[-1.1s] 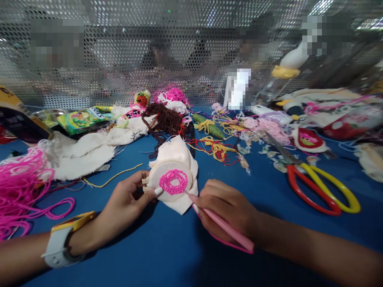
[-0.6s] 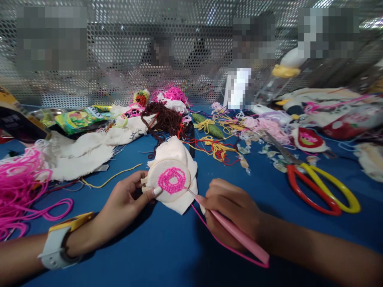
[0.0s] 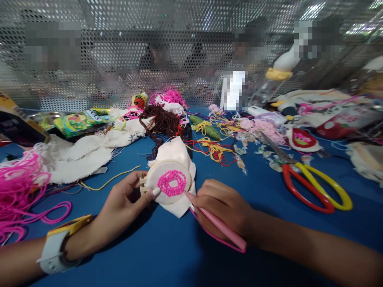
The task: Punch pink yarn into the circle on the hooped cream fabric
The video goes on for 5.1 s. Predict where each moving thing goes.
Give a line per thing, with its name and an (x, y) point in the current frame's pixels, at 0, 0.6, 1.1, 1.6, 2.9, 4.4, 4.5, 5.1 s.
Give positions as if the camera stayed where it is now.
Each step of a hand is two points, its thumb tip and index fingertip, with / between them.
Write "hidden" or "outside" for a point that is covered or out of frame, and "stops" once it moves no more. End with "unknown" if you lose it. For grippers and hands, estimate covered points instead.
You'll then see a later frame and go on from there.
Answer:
embroidery hoop with cream fabric: (171, 181) (172, 189) (173, 197) (174, 185) (172, 182) (172, 183) stops
pink punch needle: (216, 221) (221, 237) (227, 256) (210, 221) (224, 230) (227, 228) (228, 228) (210, 224)
right hand: (196, 205)/(190, 204) (203, 231)/(205, 236) (198, 230)/(193, 219) (190, 215)/(183, 211) (203, 214)/(202, 223) (204, 212)/(199, 216) (205, 211)/(199, 216) (196, 217)/(185, 214)

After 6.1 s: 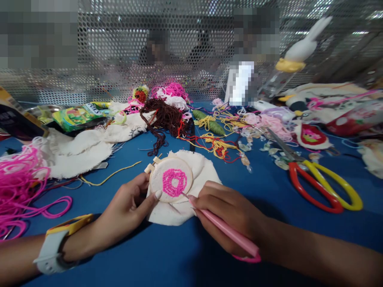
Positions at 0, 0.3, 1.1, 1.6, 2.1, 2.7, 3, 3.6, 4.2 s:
pink punch needle: (221, 226) (233, 234) (221, 224) (241, 231) (216, 218) (240, 228) (236, 226) (243, 229) (228, 220)
right hand: (199, 211)/(193, 214) (206, 211)/(198, 217) (201, 212)/(191, 212) (213, 210)/(212, 224) (200, 211)/(190, 209) (214, 209)/(213, 221) (212, 207)/(214, 222) (214, 209)/(212, 221) (208, 206)/(205, 215)

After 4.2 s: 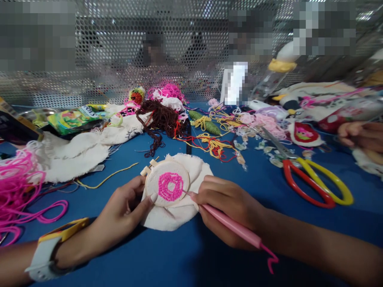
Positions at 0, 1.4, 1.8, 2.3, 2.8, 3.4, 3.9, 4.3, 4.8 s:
pink punch needle: (223, 218) (209, 228) (207, 226) (208, 229) (206, 225) (221, 226) (229, 227) (228, 226) (220, 226)
left hand: (158, 196)/(163, 185) (161, 203)/(161, 186) (157, 198)/(156, 169) (153, 192)/(153, 172) (158, 194)/(159, 167) (156, 190)/(155, 167) (156, 191)/(154, 168) (155, 192)/(154, 169) (156, 193)/(159, 166)
right hand: (203, 206)/(200, 215) (188, 214)/(182, 211) (188, 215)/(180, 210) (188, 219)/(181, 212) (189, 215)/(181, 210) (200, 213)/(197, 220) (204, 212)/(207, 222) (204, 210)/(208, 222) (194, 211)/(196, 216)

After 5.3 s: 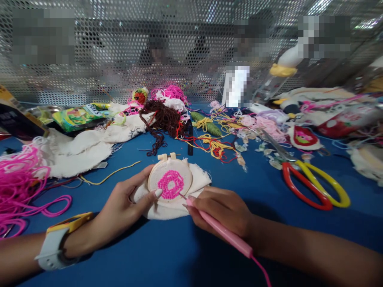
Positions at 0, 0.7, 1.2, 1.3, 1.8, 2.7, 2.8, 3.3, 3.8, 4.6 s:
pink punch needle: (218, 226) (216, 221) (209, 217) (211, 218) (233, 225) (229, 227) (232, 225) (216, 219) (237, 226) (228, 216)
left hand: (158, 191)/(162, 166) (159, 188)/(157, 176) (161, 191)/(162, 176) stops
right hand: (191, 208)/(192, 211) (193, 204)/(194, 207) (187, 204)/(190, 209) (189, 203)/(192, 211) (203, 203)/(204, 213) (201, 204)/(199, 213) (204, 204)/(203, 213) (193, 202)/(193, 210) (209, 202)/(211, 216) (198, 200)/(202, 207)

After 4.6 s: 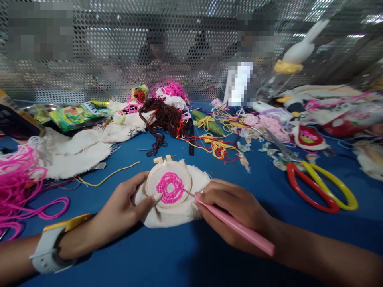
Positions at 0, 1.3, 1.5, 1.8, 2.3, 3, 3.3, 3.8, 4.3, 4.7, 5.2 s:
pink punch needle: (232, 222) (224, 216) (223, 207) (227, 201) (214, 204) (237, 209) (238, 210) (227, 210) (223, 205) (236, 214) (240, 216)
right hand: (201, 204)/(204, 211) (200, 205)/(201, 210) (200, 202)/(202, 206) (200, 197)/(202, 199) (194, 200)/(192, 201) (207, 198)/(212, 203) (208, 198)/(211, 203) (201, 198)/(200, 204) (196, 199)/(198, 200) (205, 199)/(209, 208) (207, 199)/(209, 206)

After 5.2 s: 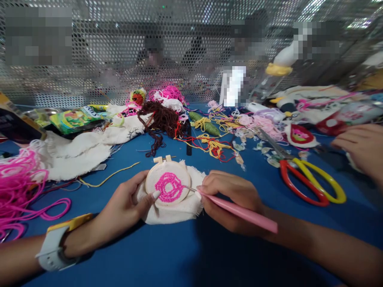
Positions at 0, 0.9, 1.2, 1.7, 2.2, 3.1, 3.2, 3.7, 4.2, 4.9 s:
pink punch needle: (234, 209) (235, 215) (242, 222) (225, 213) (244, 221) (238, 218) (244, 222) (228, 212) (223, 208) (227, 216)
left hand: (159, 191)/(161, 174) (158, 194)/(161, 175) (158, 193)/(161, 176) (159, 194)/(162, 176) (158, 194)/(162, 178) (157, 196)/(161, 178) (158, 196)/(161, 177) (158, 196)/(162, 175) (160, 195)/(161, 176) (155, 182)/(152, 163)
right hand: (204, 195)/(206, 201) (205, 196)/(206, 205) (208, 199)/(209, 209) (200, 198)/(200, 203) (209, 200)/(210, 208) (205, 198)/(204, 204) (209, 199)/(207, 205) (200, 195)/(201, 203) (198, 196)/(194, 198) (199, 200)/(198, 204)

